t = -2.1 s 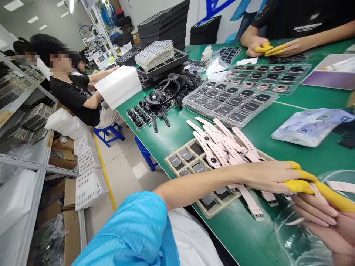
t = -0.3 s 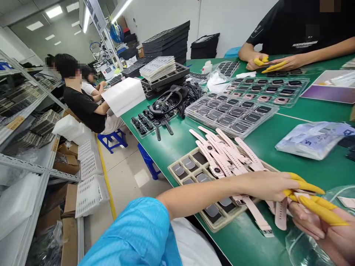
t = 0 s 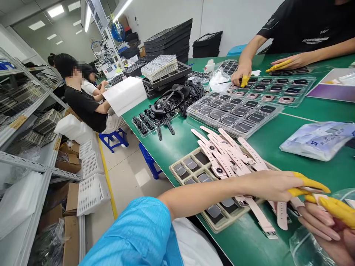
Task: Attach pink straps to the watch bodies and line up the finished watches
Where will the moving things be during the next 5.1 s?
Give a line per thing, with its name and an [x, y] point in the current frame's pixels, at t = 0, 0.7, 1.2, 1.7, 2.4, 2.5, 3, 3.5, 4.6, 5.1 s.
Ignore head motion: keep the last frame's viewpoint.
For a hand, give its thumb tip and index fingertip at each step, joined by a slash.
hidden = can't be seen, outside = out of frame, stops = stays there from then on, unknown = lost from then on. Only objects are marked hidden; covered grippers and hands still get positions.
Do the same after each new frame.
smartwatch body with pink strap: [297, 198] [302, 190] [306, 192] [301, 192] [273, 162] [269, 160] [240, 166] [240, 166] hidden hidden
pink watch strap: hidden [321, 201] [335, 212] [326, 210] [302, 184] [296, 179] [264, 190] [264, 190] hidden hidden
square smartwatch body: hidden hidden hidden hidden hidden hidden [197, 140] [195, 136] [294, 171] [301, 180]
pink watch strap: [351, 204] [351, 204] [351, 204] [351, 204] [351, 204] [351, 204] [351, 204] outside outside outside
pink buckle strap: hidden hidden hidden hidden hidden hidden hidden outside [323, 215] [326, 220]
left hand: [294, 192]/[330, 203] [297, 189]/[334, 191] [310, 191]/[331, 194] [300, 190]/[321, 192] [261, 151]/[265, 148] [237, 144]/[239, 144] [200, 144]/[198, 144] [198, 140]/[196, 140] [299, 171]/[308, 165] [281, 178]/[333, 184]

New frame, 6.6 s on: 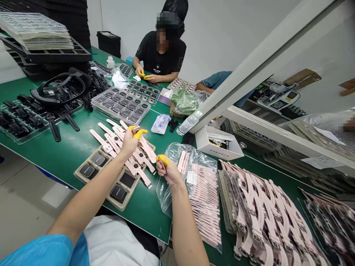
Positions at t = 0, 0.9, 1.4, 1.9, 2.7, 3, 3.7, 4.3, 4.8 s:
square smartwatch body: [135, 133] [155, 153] [157, 154] [157, 154] [131, 163] [128, 179] [134, 175] stops
pink watch strap: [148, 149] [151, 168] [151, 168] [151, 169] [107, 145] [107, 146] [110, 144] stops
pink buckle strap: [163, 164] [161, 161] [162, 161] [162, 163] [144, 175] [141, 191] stops
square smartwatch body: hidden hidden hidden hidden hidden hidden [111, 164] [115, 156] [156, 140]
pink watch strap: hidden hidden hidden hidden [187, 161] [187, 161] [187, 161] [193, 150] [186, 153]
pink buckle strap: hidden hidden hidden hidden [192, 163] [192, 163] [192, 163] [194, 156] [190, 160]
left hand: [145, 131]/[141, 129] [149, 157]/[163, 152] [156, 158]/[162, 155] [157, 156]/[163, 154] [119, 153]/[120, 155] [120, 164]/[121, 168] [109, 170]/[115, 169] [114, 159]/[112, 160] [160, 143]/[159, 139]
right hand: [159, 156]/[159, 161] [158, 155]/[159, 159] [158, 155]/[162, 162] [160, 154]/[160, 160] [144, 177]/[148, 183] [140, 197]/[147, 197] [175, 163]/[184, 160] [184, 156]/[183, 155] [173, 151]/[173, 154]

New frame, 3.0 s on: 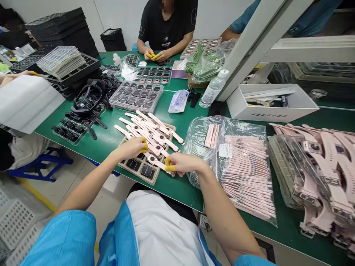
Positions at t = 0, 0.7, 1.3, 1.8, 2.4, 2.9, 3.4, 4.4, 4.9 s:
square smartwatch body: hidden [136, 151] [135, 143] [171, 122] [176, 132] [176, 132] [171, 129] [175, 132] [176, 132]
pink watch strap: [209, 135] [209, 135] [216, 120] [199, 124] [186, 132] [187, 131] [186, 134] [177, 144] [177, 144]
pink buckle strap: [215, 136] [215, 136] [218, 125] [201, 130] [189, 140] [189, 143] [188, 142] [183, 136] [185, 136]
left hand: [143, 149]/[146, 152] [136, 155]/[141, 154] [137, 145]/[135, 147] [177, 122]/[175, 119] [174, 133]/[186, 127] [177, 130]/[185, 126] [179, 130]/[180, 124] [176, 133]/[184, 127] [175, 132]/[186, 126]
right hand: [167, 173]/[172, 173] [202, 139]/[213, 134] [211, 129]/[210, 129] [191, 126]/[193, 129] [180, 132]/[183, 136] [183, 129]/[185, 135] [184, 126]/[183, 133] [177, 132]/[180, 137] [180, 130]/[182, 134]

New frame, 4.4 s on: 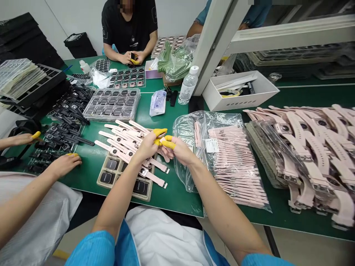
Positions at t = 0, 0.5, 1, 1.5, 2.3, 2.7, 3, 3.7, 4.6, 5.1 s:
square smartwatch body: [160, 138] [162, 137] [163, 139] [162, 141] [162, 141] [141, 142] [121, 175] [130, 168] stops
pink watch strap: [164, 153] [164, 153] [164, 155] [165, 155] [164, 157] [121, 139] [107, 163] [112, 155] stops
pink buckle strap: [168, 145] [170, 144] [170, 145] [170, 145] [170, 145] [157, 144] [139, 176] stops
pink watch strap: hidden hidden hidden hidden hidden [198, 135] [198, 135] [198, 135] [199, 125] [185, 128]
pink buckle strap: hidden hidden hidden hidden hidden hidden hidden hidden [198, 129] [185, 132]
left hand: [161, 140]/[168, 132] [159, 139]/[168, 131] [162, 139]/[169, 135] [162, 142]/[168, 138] [164, 142]/[169, 134] [132, 141]/[136, 138] [114, 165]/[117, 167] [108, 167]/[111, 162] [110, 164]/[111, 160] [107, 166]/[109, 165]
right hand: [160, 142]/[165, 145] [164, 138]/[167, 141] [164, 140]/[167, 142] [165, 142]/[169, 144] [164, 138]/[169, 143] [158, 147]/[161, 152] [142, 175]/[139, 173] [176, 135]/[176, 131] [198, 131]/[195, 132] [186, 132]/[186, 129]

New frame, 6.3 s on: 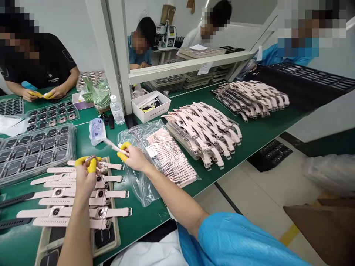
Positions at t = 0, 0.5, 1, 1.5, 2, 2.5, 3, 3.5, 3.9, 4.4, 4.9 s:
square smartwatch body: [90, 161] [97, 170] [100, 171] [104, 170] [100, 171] [64, 171] [105, 170] [107, 171] [108, 171] [109, 172] [93, 173]
pink watch strap: [114, 146] [105, 176] [107, 172] [113, 172] [112, 171] [92, 172] [116, 182] [117, 184] [116, 186] [117, 186] [61, 176]
pink buckle strap: [121, 151] [120, 177] [122, 177] [128, 179] [126, 177] [122, 172] [120, 171] [122, 171] [123, 171] [123, 172] [115, 170]
left hand: [98, 159]/[94, 158] [103, 173]/[110, 160] [104, 172]/[112, 160] [108, 171]/[113, 161] [110, 170]/[110, 161] [76, 162]/[73, 162] [107, 172]/[114, 160] [109, 170]/[114, 160] [109, 170]/[115, 162] [109, 171]/[116, 163] [85, 177]/[89, 166]
right hand: [118, 155]/[121, 152] [102, 175]/[109, 177] [106, 170]/[111, 172] [110, 168]/[115, 170] [108, 165]/[114, 169] [107, 169]/[114, 170] [105, 174]/[113, 174] [110, 169]/[116, 169] [111, 169]/[117, 170] [110, 172]/[116, 171] [106, 177]/[112, 178]

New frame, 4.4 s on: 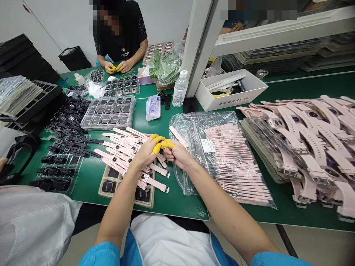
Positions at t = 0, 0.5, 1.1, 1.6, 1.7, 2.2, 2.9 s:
square smartwatch body: [161, 145] [147, 140] [127, 176] [127, 176] [127, 176] [127, 176] hidden
pink watch strap: [161, 160] [123, 133] [109, 166] [109, 166] hidden hidden hidden
pink buckle strap: [168, 150] [161, 145] [140, 183] [140, 183] [140, 183] hidden hidden
pair of pink watch straps: [179, 136] [179, 136] [177, 137] [177, 139] [179, 137] [168, 134] [165, 150]
square smartwatch body: hidden hidden [142, 194] [142, 194] [142, 194] [142, 194] [154, 138]
left hand: [159, 144]/[166, 139] [139, 140]/[142, 133] [108, 176]/[108, 178] [107, 167]/[105, 167] [113, 172]/[112, 172] [142, 198]/[140, 198] [154, 139]/[156, 131]
right hand: [161, 145]/[165, 146] [157, 148]/[160, 151] [175, 144]/[182, 140] [183, 142]/[184, 142] [182, 140]/[182, 141] [170, 139]/[173, 136] [160, 143]/[162, 147]

